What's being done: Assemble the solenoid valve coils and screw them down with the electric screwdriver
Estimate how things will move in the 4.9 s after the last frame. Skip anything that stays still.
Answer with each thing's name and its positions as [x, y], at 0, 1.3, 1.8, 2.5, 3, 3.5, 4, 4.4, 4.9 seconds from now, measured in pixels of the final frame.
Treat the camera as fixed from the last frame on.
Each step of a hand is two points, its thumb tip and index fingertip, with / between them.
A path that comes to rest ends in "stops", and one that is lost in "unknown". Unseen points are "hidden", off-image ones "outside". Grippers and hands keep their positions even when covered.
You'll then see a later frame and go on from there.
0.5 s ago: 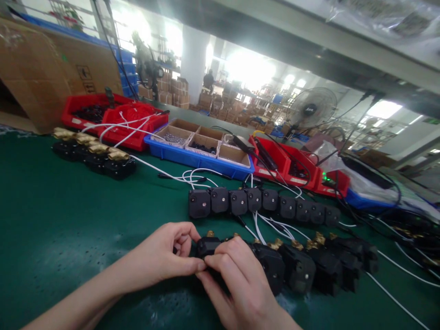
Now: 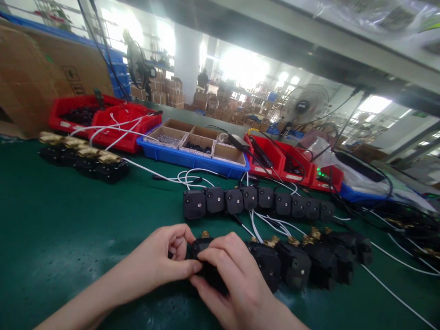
left hand: [202, 266]/[193, 254] [182, 185]/[199, 194] [181, 186]/[183, 200] [184, 204]/[188, 198] [190, 205]/[187, 197] [193, 204]/[189, 198] [196, 205]/[189, 200] [192, 200]/[184, 197] [193, 161]/[214, 162]
right hand: [201, 271]/[199, 271] [178, 233]/[180, 236] [204, 205]/[196, 201] [187, 206]/[183, 208] [190, 205]/[183, 204] [190, 208]/[186, 206] [191, 206]/[194, 207] [196, 199]/[191, 199] [196, 185]/[198, 188]

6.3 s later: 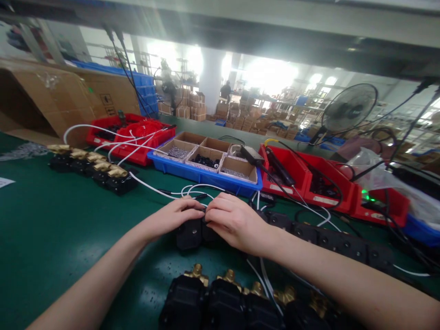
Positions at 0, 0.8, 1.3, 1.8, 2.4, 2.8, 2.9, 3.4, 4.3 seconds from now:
left hand: [204, 214]/[206, 214] [208, 216]/[206, 214] [216, 158]/[238, 183] [227, 215]/[226, 205] [230, 230]/[237, 220] [228, 232]/[236, 217] [229, 231]/[235, 217] [231, 233]/[232, 219] [225, 234]/[234, 215]
right hand: [207, 222]/[207, 226] [206, 224]/[204, 219] [207, 201]/[207, 202] [237, 218]/[235, 222] [233, 227]/[231, 232] [234, 226]/[234, 229] [234, 225]/[235, 230] [231, 232]/[225, 228] [234, 230]/[231, 228]

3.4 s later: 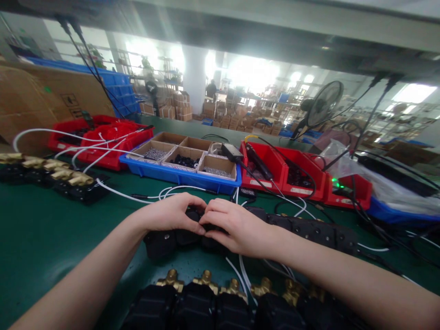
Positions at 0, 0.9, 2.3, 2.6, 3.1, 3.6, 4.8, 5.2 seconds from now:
left hand: [206, 235]/[209, 219] [200, 236]/[212, 215] [207, 227]/[213, 220] [206, 227]/[213, 222] [205, 226]/[209, 221] [204, 232]/[208, 221] [189, 170]/[206, 182] [224, 179]/[217, 195]
right hand: [206, 233]/[200, 230] [207, 231]/[205, 229] [203, 229]/[208, 229] [202, 230]/[207, 228] [199, 237]/[206, 226] [218, 164]/[214, 165] [194, 172]/[186, 172] [230, 196]/[224, 194]

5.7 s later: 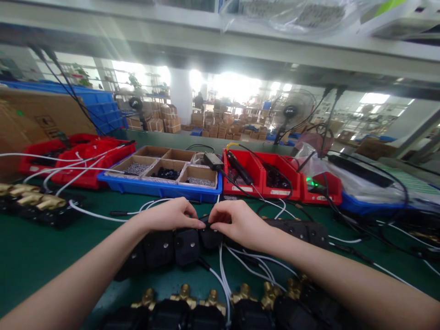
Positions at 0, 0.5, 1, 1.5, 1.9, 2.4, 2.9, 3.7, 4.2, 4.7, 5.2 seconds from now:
left hand: [206, 225]/[195, 229] [207, 228]/[199, 227] [205, 232]/[196, 232] [204, 229]/[196, 231] [206, 230]/[195, 232] [204, 229]/[194, 232] [201, 230]/[191, 231] [227, 177]/[219, 201] [238, 183]/[231, 213] [225, 221]/[222, 218] [231, 226]/[223, 222]
right hand: [214, 227]/[210, 226] [210, 229]/[208, 230] [209, 234]/[207, 232] [203, 234]/[209, 233] [203, 234]/[208, 231] [202, 233]/[207, 231] [205, 233]/[204, 232] [210, 215]/[208, 212] [229, 212]/[227, 213] [236, 219]/[233, 220] [230, 221]/[232, 228]

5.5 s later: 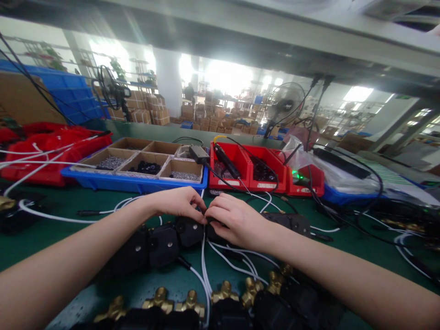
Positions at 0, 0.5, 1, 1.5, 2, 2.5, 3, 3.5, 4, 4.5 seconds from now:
left hand: [209, 226]/[202, 221] [209, 225]/[204, 218] [211, 220]/[203, 220] [207, 220]/[199, 221] [206, 219]/[199, 221] [207, 220]/[198, 221] [208, 220]/[198, 221] [234, 167]/[223, 197] [234, 203]/[230, 214] [233, 230]/[227, 227]
right hand: [211, 221]/[208, 222] [209, 224]/[212, 221] [207, 223]/[213, 219] [210, 222]/[213, 221] [205, 220]/[210, 219] [209, 222]/[210, 218] [207, 224]/[210, 216] [212, 206]/[214, 202] [242, 214]/[237, 214] [235, 223]/[230, 224]

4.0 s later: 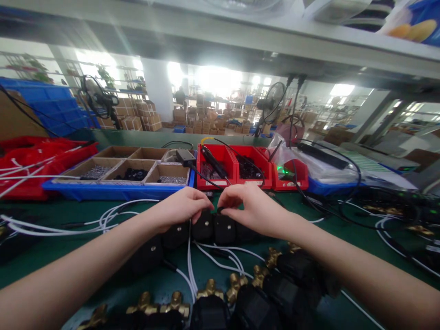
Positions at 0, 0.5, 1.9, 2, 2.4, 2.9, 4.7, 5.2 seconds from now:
left hand: [215, 203]/[213, 215] [216, 230]/[211, 227] [215, 225]/[207, 223] [217, 226]/[210, 224] [233, 169]/[232, 199] [249, 176]/[244, 207] [242, 209]/[232, 208] unknown
right hand: [224, 213]/[218, 214] [219, 223]/[214, 224] [216, 230]/[218, 223] [219, 227]/[224, 221] [221, 209]/[220, 206] [238, 212]/[239, 213] [244, 221]/[247, 215] unknown

